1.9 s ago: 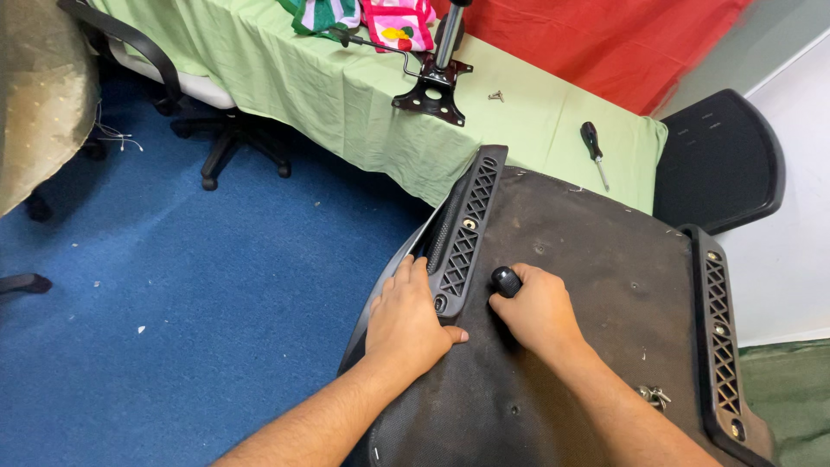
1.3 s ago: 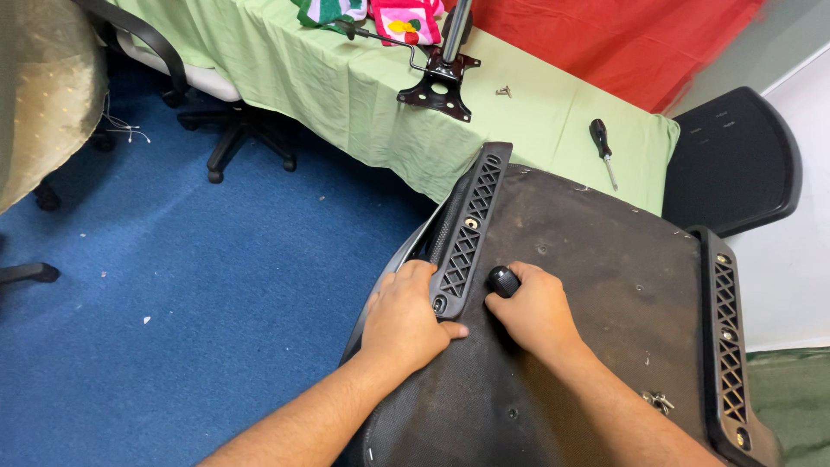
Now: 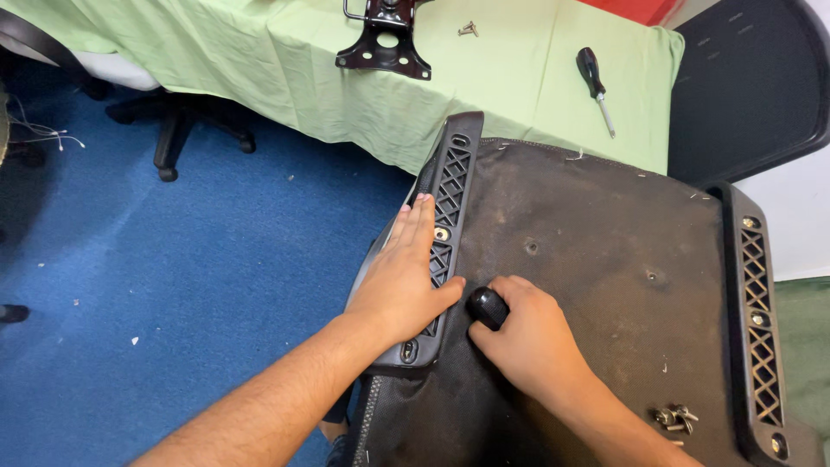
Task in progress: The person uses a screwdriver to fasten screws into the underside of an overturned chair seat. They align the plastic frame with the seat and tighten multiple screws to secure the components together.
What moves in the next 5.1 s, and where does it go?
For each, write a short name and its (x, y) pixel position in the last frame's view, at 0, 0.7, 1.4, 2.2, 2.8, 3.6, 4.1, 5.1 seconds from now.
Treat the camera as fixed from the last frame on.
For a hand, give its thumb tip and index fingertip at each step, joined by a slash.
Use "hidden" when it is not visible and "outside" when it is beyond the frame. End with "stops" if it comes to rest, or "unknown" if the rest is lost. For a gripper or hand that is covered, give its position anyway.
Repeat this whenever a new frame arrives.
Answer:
long black-handled screwdriver: (489, 310) (486, 313) (484, 303) (487, 298) (500, 295) (524, 377) (519, 379) (514, 380)
black plastic lattice armrest frame: (440, 245) (441, 247) (437, 238) (440, 237) (445, 227) (444, 242) (447, 253) (442, 259)
silver screw: hidden hidden hidden hidden hidden (440, 333) (428, 335) (424, 354)
left hand: (459, 284)/(422, 196) (458, 290)/(425, 195) (432, 266)/(422, 213) (427, 273)/(420, 226) (424, 286)/(427, 228) (423, 306)/(417, 293) (420, 331)/(425, 316) (421, 360)/(423, 346)
right hand: (479, 325)/(490, 305) (476, 327)/(487, 304) (473, 317)/(484, 298) (475, 316)/(487, 292) (488, 317)/(491, 296) (459, 325)/(453, 324) (441, 336)/(445, 337) (430, 343)/(452, 341)

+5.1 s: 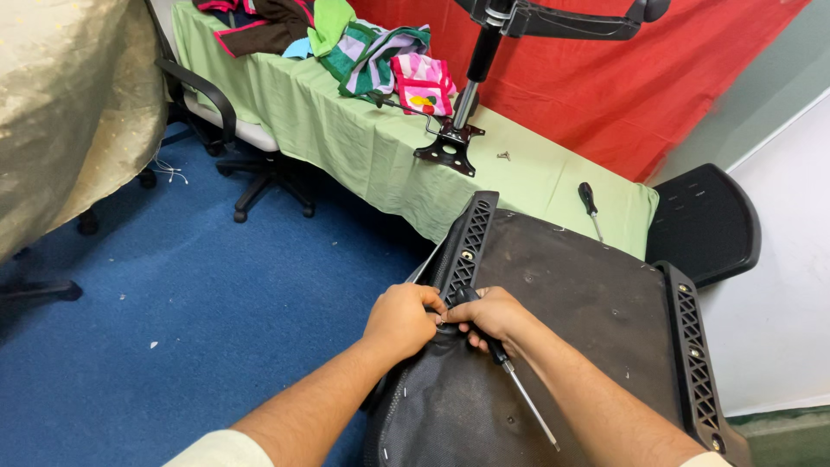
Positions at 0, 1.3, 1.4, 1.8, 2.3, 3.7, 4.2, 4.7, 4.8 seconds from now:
long black-handled screwdriver: (501, 355) (496, 295) (497, 290) (480, 277) (470, 276) (468, 285) (474, 281) (466, 286) (464, 286)
right hand: (445, 315)/(461, 317) (521, 253)/(523, 232) (525, 252)/(531, 225) (504, 245)/(517, 213) (493, 248)/(507, 219) (460, 257)/(489, 236) (478, 247)/(494, 236) (463, 260)/(477, 245) (459, 254)/(475, 241)

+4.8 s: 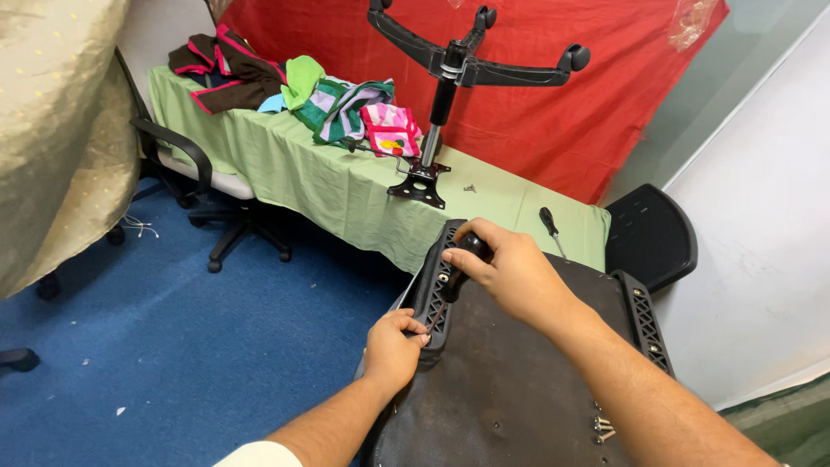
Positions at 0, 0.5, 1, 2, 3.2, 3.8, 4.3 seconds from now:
right hand: (448, 257)/(459, 248) (468, 277)/(461, 243) (457, 273)/(467, 242) (469, 277)/(467, 247) (449, 257)/(446, 231) (452, 264)/(452, 234) (459, 260)/(459, 237)

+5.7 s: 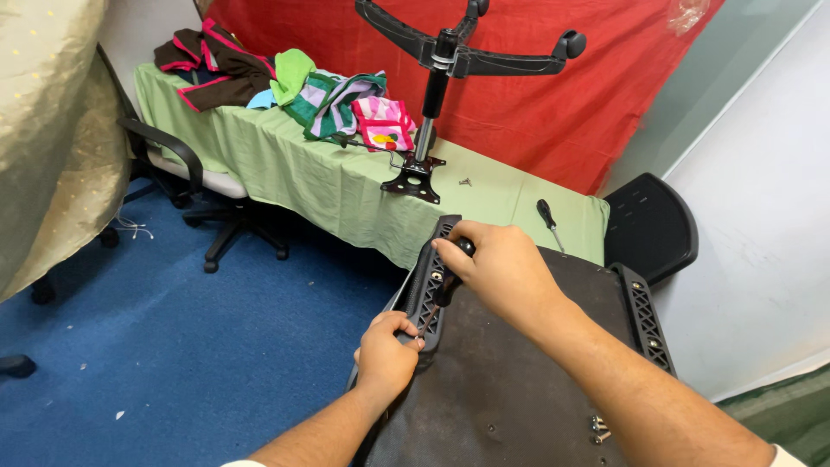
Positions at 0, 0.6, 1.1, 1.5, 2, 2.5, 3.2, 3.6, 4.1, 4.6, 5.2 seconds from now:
long black-handled screwdriver: (446, 291) (444, 288) (429, 285) (424, 282) (425, 279) (426, 275) (421, 273) (416, 270) (406, 266) stops
silver screw: (419, 339) (416, 334) (411, 328) (414, 328) (413, 327) (417, 329) (414, 329) (410, 326) stops
left hand: (421, 341)/(412, 336) (417, 338)/(413, 331) (414, 334)/(410, 321) (414, 331)/(410, 325) (415, 332)/(407, 324) (417, 333)/(410, 322) (415, 332)/(415, 324) (411, 330)/(407, 321) (411, 330)/(411, 322) (409, 327)/(405, 321) (407, 327)/(406, 317)
right hand: (437, 245)/(450, 250) (443, 248)/(458, 245) (434, 264)/(443, 244) (433, 242)/(436, 232) (431, 241)/(453, 248) (415, 229)/(445, 244) (421, 224)/(448, 242) (410, 231)/(430, 227) (398, 230)/(411, 213) (419, 225)/(424, 210) (421, 223)/(424, 194)

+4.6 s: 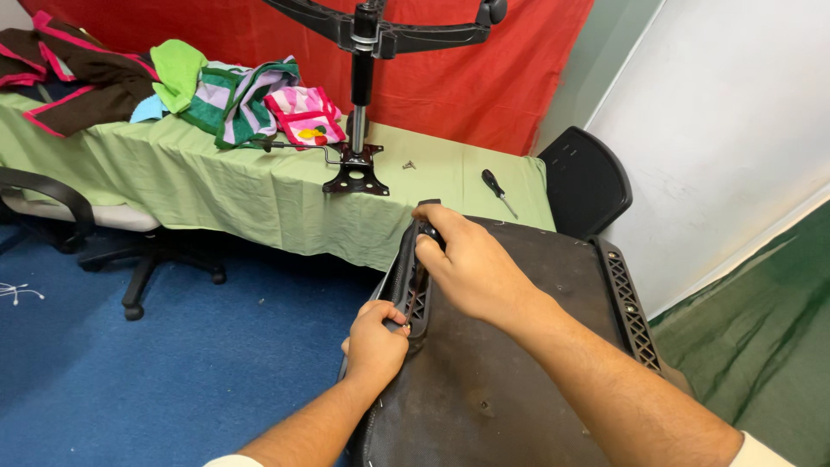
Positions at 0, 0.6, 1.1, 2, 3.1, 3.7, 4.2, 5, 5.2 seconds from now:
left hand: (407, 328)/(402, 323) (404, 328)/(401, 318) (406, 330)/(403, 320) (405, 328)/(405, 317) (407, 329)/(408, 320) (403, 333)/(400, 320) (406, 331)/(405, 320) (405, 331)/(405, 308) (424, 310)/(416, 274)
right hand: (422, 235)/(418, 215) (423, 232)/(416, 199) (424, 233)/(433, 238) (415, 249)/(414, 224) (433, 239)/(428, 212) (419, 241)/(421, 214) (421, 227)/(414, 204) (419, 244)/(423, 220) (409, 234)/(430, 240)

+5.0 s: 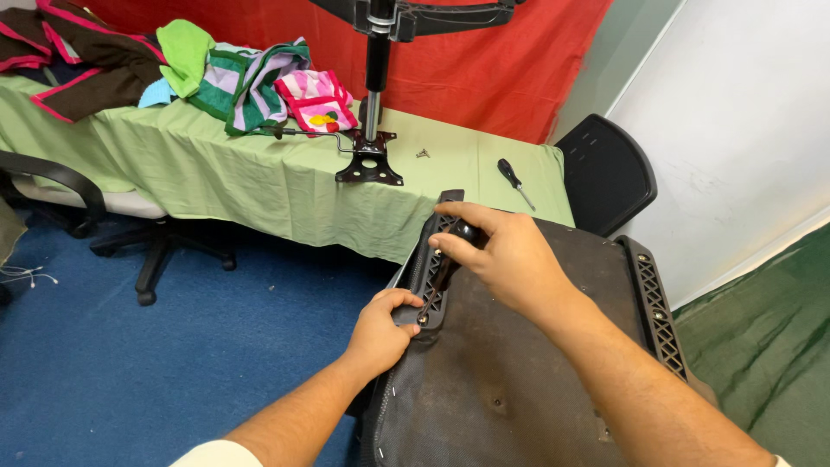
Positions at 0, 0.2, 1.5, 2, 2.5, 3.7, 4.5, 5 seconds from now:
long black-handled screwdriver: (445, 274) (444, 275) (429, 260) (441, 269) (439, 270) (450, 269) (438, 268) (441, 274)
left hand: (419, 328)/(419, 303) (441, 308)/(432, 270) (436, 278)/(440, 249) (449, 296)/(440, 267) (450, 289)/(458, 265) (450, 293)/(454, 269) (440, 292)/(446, 271) (447, 299)/(436, 277)
right hand: (439, 241)/(442, 215) (428, 230)/(449, 236) (446, 236)/(441, 176) (430, 257)/(448, 222) (443, 258)/(437, 225) (457, 243)/(446, 188) (440, 254)/(437, 213) (442, 244)/(443, 221)

